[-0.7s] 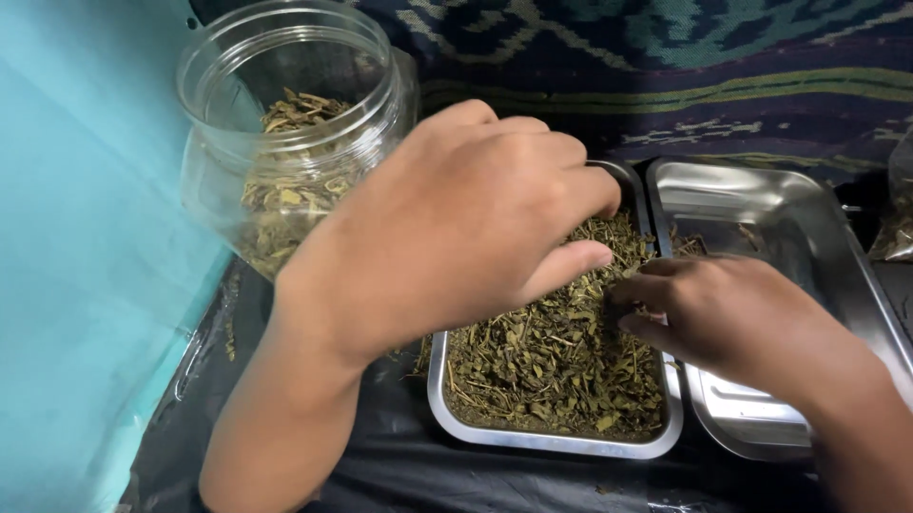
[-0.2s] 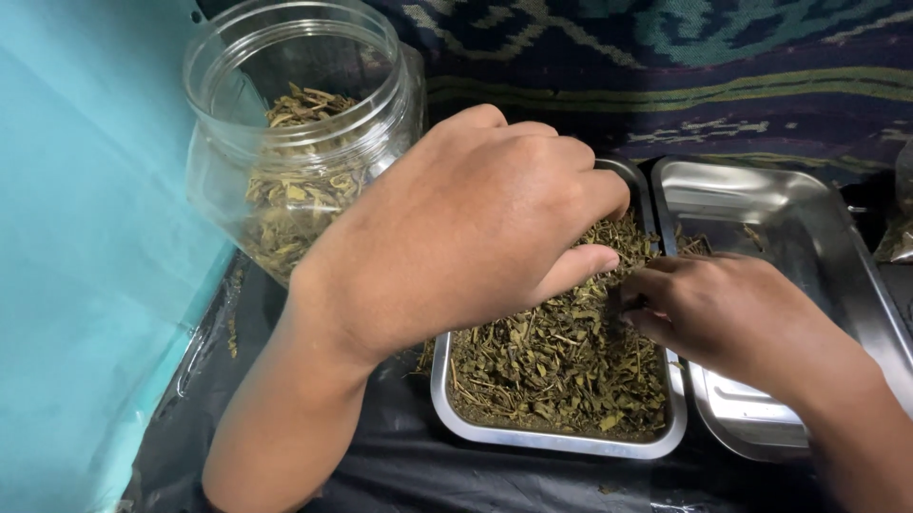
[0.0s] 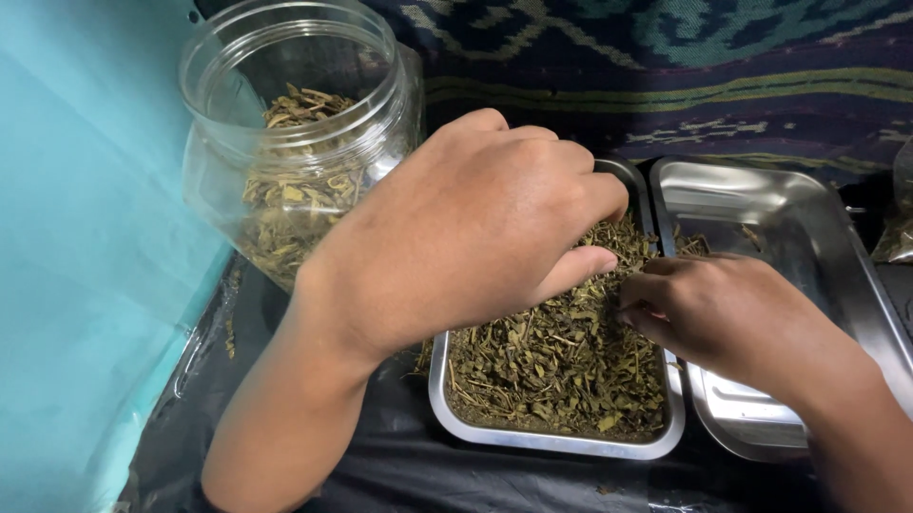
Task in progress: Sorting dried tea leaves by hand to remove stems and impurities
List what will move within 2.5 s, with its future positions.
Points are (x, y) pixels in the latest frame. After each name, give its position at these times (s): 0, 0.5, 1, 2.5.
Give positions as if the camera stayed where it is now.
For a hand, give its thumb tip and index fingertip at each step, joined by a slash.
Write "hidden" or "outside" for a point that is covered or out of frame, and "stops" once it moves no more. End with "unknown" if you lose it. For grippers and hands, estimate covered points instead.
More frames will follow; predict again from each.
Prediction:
left hand: (604, 258)/(561, 232) (602, 259)/(564, 230) (602, 268)/(566, 240) (604, 290)/(581, 253)

